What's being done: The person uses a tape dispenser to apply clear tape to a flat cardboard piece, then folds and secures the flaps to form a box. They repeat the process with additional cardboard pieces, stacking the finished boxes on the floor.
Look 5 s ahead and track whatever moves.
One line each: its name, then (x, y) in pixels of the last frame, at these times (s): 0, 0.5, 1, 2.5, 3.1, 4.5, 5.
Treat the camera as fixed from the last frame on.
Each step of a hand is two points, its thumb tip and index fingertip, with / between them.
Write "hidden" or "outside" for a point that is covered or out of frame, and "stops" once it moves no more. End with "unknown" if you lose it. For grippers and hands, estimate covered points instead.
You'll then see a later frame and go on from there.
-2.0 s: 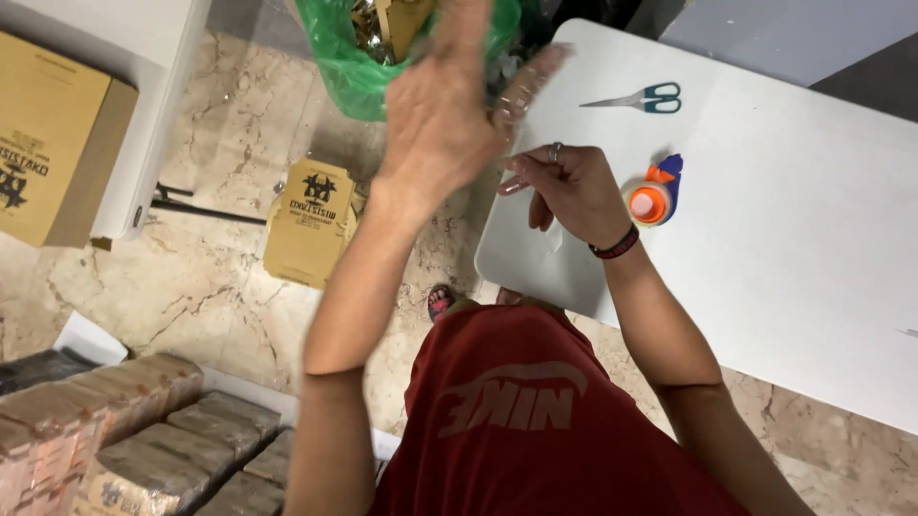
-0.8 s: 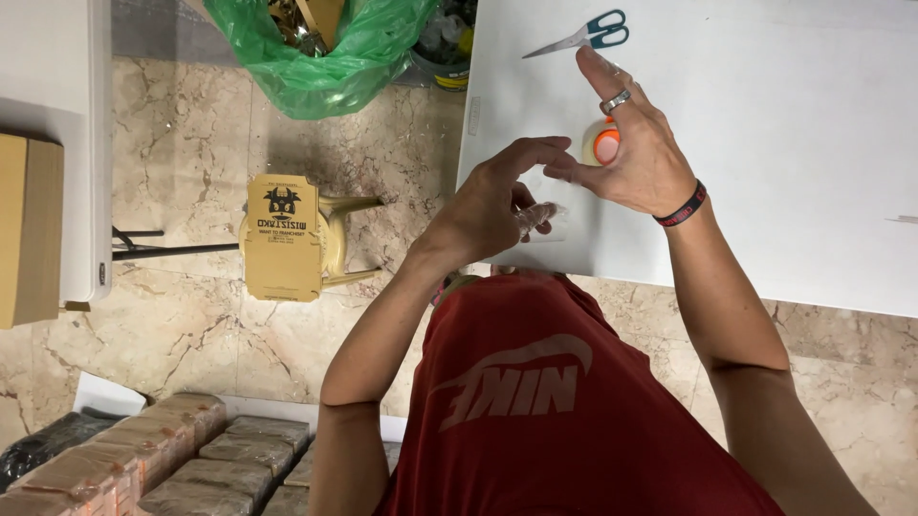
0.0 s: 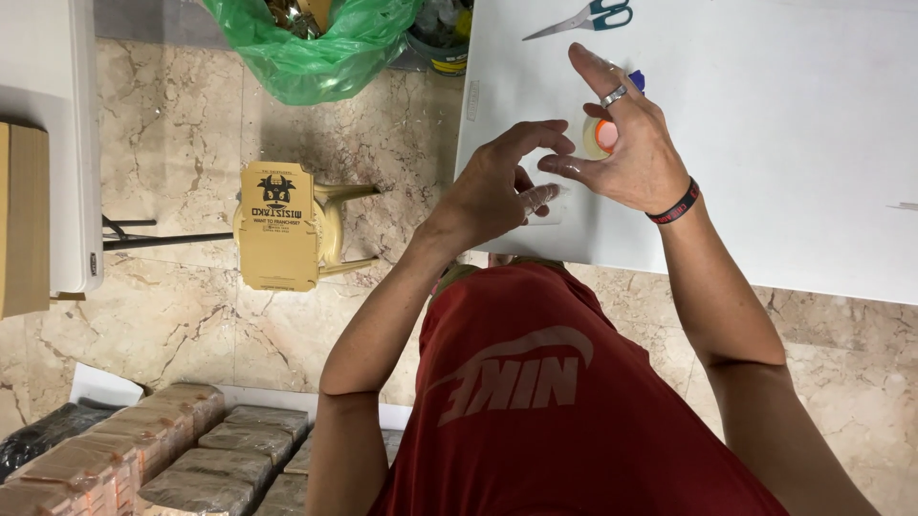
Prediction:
strip of clear tape: (541, 201) (535, 204) (533, 204) (454, 163) (504, 233) (540, 178) (503, 253)
left hand: (557, 196)/(570, 154) (541, 201)/(562, 157) (544, 197)/(555, 118) (467, 141)/(470, 119) (528, 218)/(543, 169) (544, 177)/(551, 173) (523, 244)/(459, 156)
right hand: (544, 167)/(571, 53) (537, 159)/(567, 57) (538, 161)/(565, 60) (521, 243)/(520, 129) (529, 209)/(537, 124) (532, 221)/(572, 125) (511, 165)/(560, 52)

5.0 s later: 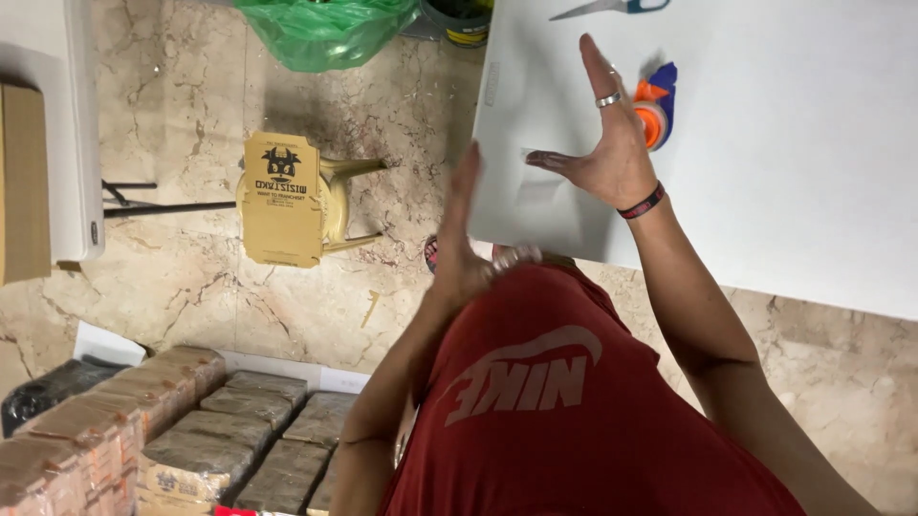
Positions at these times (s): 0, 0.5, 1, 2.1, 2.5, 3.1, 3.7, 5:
strip of clear tape: (512, 259) (450, 257) (271, 375) hidden hidden hidden hidden hidden
left hand: (533, 251)/(472, 153) (462, 256)/(451, 247) (277, 377)/(246, 288) (74, 419)/(132, 376) (23, 400)/(37, 387) outside outside outside
right hand: (525, 159)/(589, 42) (432, 196)/(458, 68) (235, 329)/(169, 266) (151, 403)/(47, 345) (85, 407)/(23, 349) outside outside (5, 212)/(65, 218)

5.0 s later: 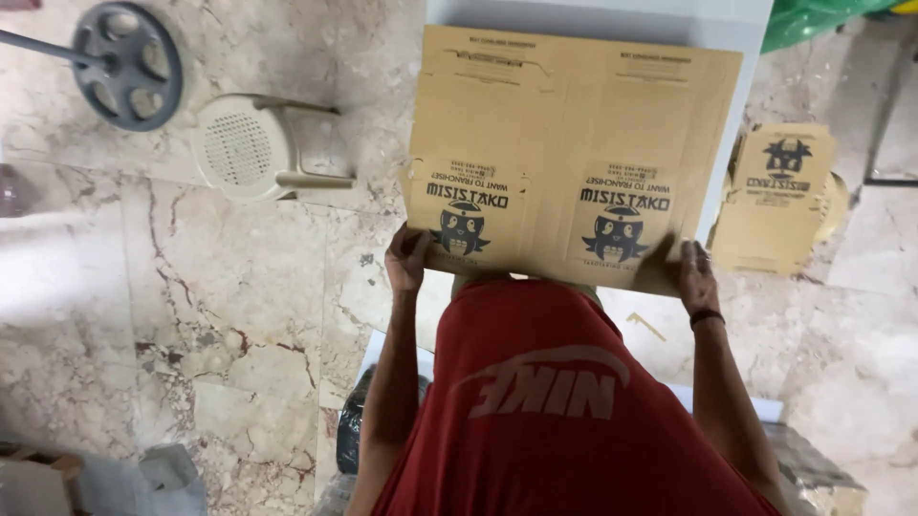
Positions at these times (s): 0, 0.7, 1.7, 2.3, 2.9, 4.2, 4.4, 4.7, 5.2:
die-cut cardboard box blank: (473, 165) (475, 173) (840, 176) (898, 179) (805, 201) (768, 213) stops
large printed cardboard sheet: (574, 158) (577, 183) (577, 183) (577, 183) (577, 183) (581, 154) (559, 153) (523, 161) (533, 157)
left hand: (429, 233)/(410, 219) (402, 223)/(396, 210) (858, 67)/(882, 64) outside (780, 82)/(794, 26) (710, 29)/outside (565, 78)/(563, 51) (431, 219)/(427, 199) (422, 215)/(408, 193)
right hand: (687, 239)/(696, 243) (532, 136)/(561, 96) (824, 299)/(834, 286) (835, 274)/(849, 266) (778, 263)/(783, 265) (763, 263)/(756, 250) (728, 260)/(721, 262) (673, 266)/(676, 262) (668, 264)/(674, 264)

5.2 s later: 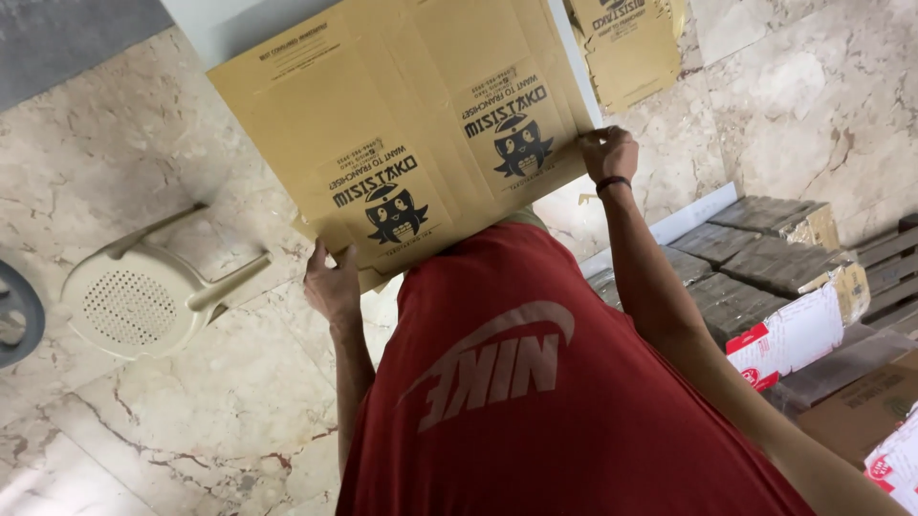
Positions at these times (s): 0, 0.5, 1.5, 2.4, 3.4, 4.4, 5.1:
large printed cardboard sheet: (409, 126) (412, 120) (416, 122) (418, 116) (400, 156) (386, 166) (393, 171)
left hand: (350, 248)/(323, 237) (354, 247)/(324, 238) (356, 248)/(328, 240) (351, 248)/(324, 239) (500, 182)/(449, 161) (575, 203)/(566, 117) (545, 191)/(567, 128)
right hand: (585, 140)/(589, 136) (589, 139)/(592, 137) (587, 126)/(602, 137) (583, 129)/(580, 132) (584, 167)/(587, 179) (582, 180)/(573, 202) (587, 179)/(591, 204)

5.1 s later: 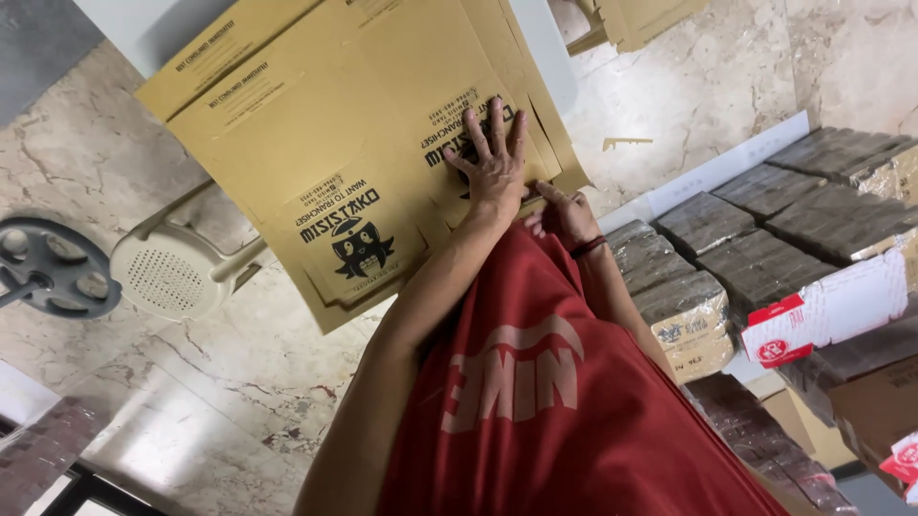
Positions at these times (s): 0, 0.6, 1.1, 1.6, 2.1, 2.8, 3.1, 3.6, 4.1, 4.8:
large printed cardboard sheet: (373, 143) (375, 126) (364, 138) (369, 131) (363, 124) (360, 124) (359, 121) (370, 132) (354, 116) hidden
left hand: (501, 183)/(518, 112) (524, 184)/(518, 114) (478, 106)/(505, 34) (494, 80)/outside (488, 79)/outside (486, 74)/(472, 1) (472, 77)/outside (476, 75)/outside (485, 51)/(482, 0) unknown
right hand: (534, 178)/(540, 206) (555, 184)/(553, 186) (526, 129)/(568, 147) (531, 64)/(516, 110) (537, 63)/(540, 96) (525, 31)/(521, 82) (535, 43)/(514, 63) (490, 37)/(518, 67) (490, 19)/(543, 34) (619, 148)/(649, 129)

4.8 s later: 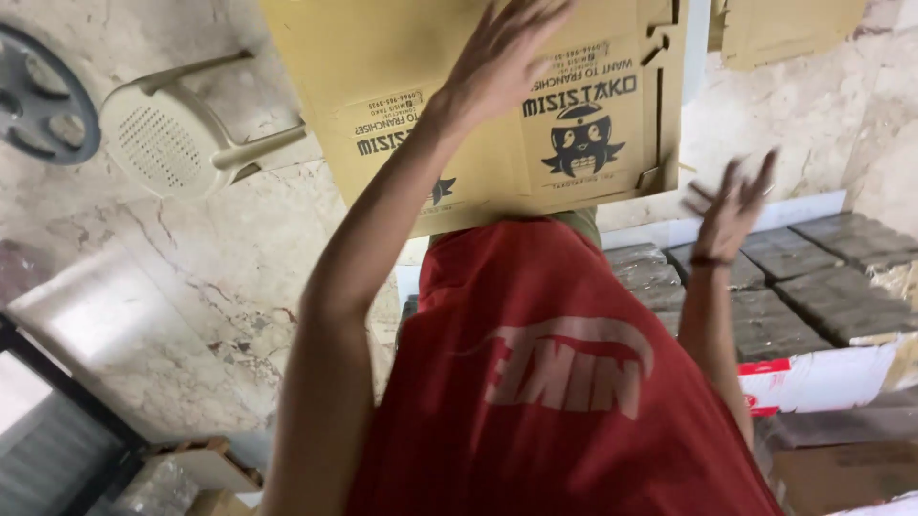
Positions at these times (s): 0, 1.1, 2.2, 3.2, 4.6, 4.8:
large printed cardboard sheet: hidden (501, 131) (480, 103) (512, 37) (453, 50) (461, 51)
right hand: (735, 159)/(768, 149) (501, 224)/(489, 238) (379, 241)/(385, 244) (388, 161)/(413, 178) (333, 118)/(371, 142) (326, 106)/(367, 128)

